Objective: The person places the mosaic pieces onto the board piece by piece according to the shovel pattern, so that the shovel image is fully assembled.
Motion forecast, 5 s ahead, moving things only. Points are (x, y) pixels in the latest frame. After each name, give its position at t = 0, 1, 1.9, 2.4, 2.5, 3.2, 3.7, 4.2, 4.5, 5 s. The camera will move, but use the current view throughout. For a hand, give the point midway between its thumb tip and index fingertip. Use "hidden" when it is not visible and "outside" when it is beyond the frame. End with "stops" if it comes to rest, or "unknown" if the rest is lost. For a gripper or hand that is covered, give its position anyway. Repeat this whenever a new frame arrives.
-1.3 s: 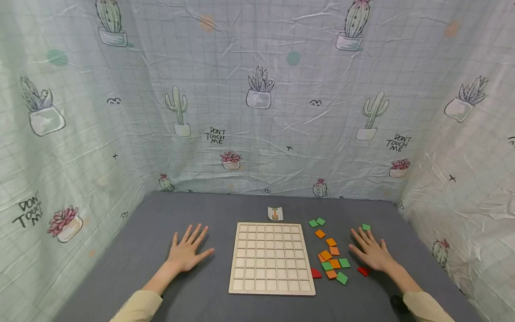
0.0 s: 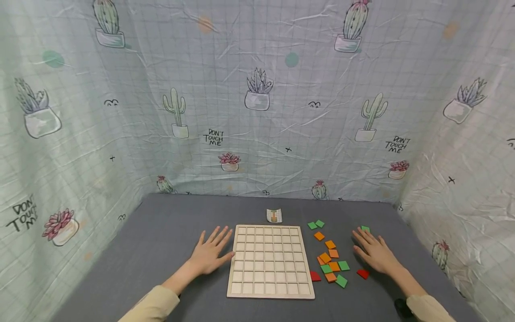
green square mosaic tile: (365, 229) (365, 229) (365, 230) (365, 230) (365, 230) (364, 231) (363, 231) (363, 232) (362, 233) (355, 234)
left hand: (231, 242) (240, 235) unknown
right hand: (352, 241) (364, 233) (367, 231) (368, 233) (368, 233) (367, 236) (366, 236) (367, 238) (363, 238) (358, 238)

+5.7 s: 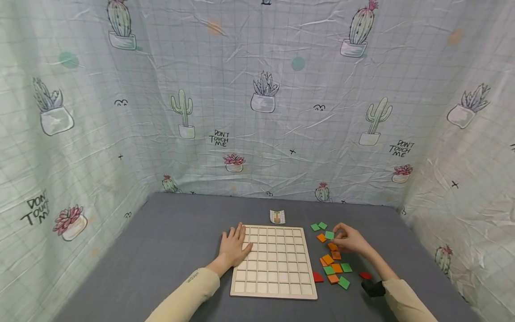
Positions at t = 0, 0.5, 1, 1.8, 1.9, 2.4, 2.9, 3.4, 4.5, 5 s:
green square mosaic tile: (329, 235) (309, 237) (297, 236) (270, 229) (268, 230) (264, 230) stops
right hand: (331, 239) (311, 241) (298, 239) (270, 231) (268, 231) (264, 232) (263, 231) (263, 231) (263, 232) (266, 227)

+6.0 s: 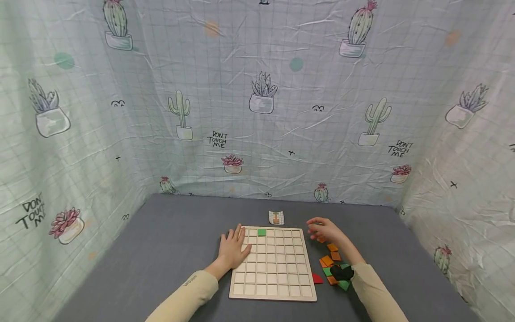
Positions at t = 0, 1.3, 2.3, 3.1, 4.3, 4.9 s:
right hand: (308, 225) (327, 224) (324, 228) stops

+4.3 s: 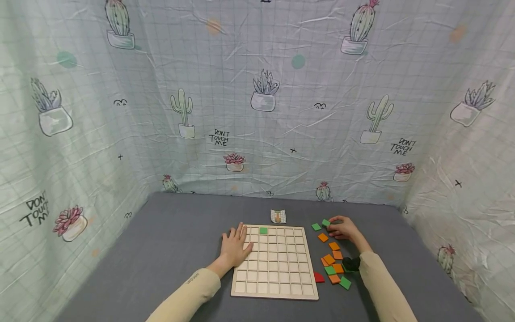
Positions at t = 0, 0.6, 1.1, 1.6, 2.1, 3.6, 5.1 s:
green square mosaic tile: (326, 223) (324, 222) (318, 225) (307, 228) (297, 230) (276, 231) (272, 231)
right hand: (327, 226) (325, 224) (319, 227) (308, 230) (298, 231) (277, 231) (273, 232)

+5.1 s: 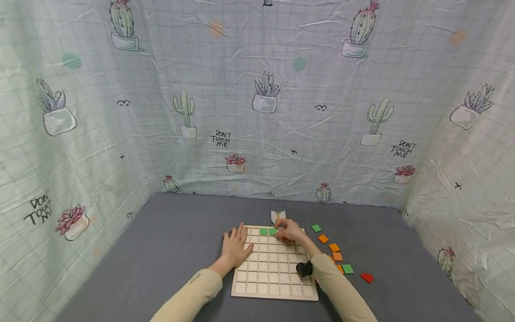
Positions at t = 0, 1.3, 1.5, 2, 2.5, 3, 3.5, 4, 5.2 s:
right hand: (273, 233) (274, 231) (275, 231) (288, 230) (303, 233) (314, 231) (321, 229) stops

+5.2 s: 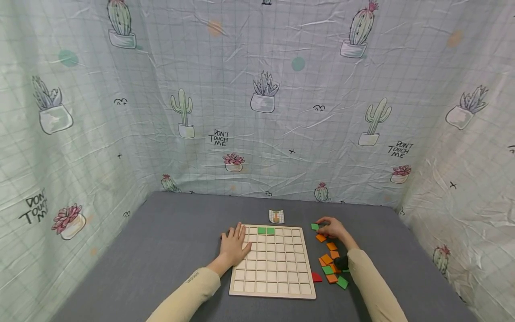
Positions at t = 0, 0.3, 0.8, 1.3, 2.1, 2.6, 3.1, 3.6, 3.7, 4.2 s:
green square mosaic tile: (315, 226) (314, 227) (315, 227) (315, 227) (315, 227) (315, 227) (313, 227) (307, 230) (306, 230) (300, 231)
right hand: (316, 228) (316, 229) (316, 229) (315, 229) (315, 229) (317, 230) (314, 230) (308, 232) (307, 233) (301, 233)

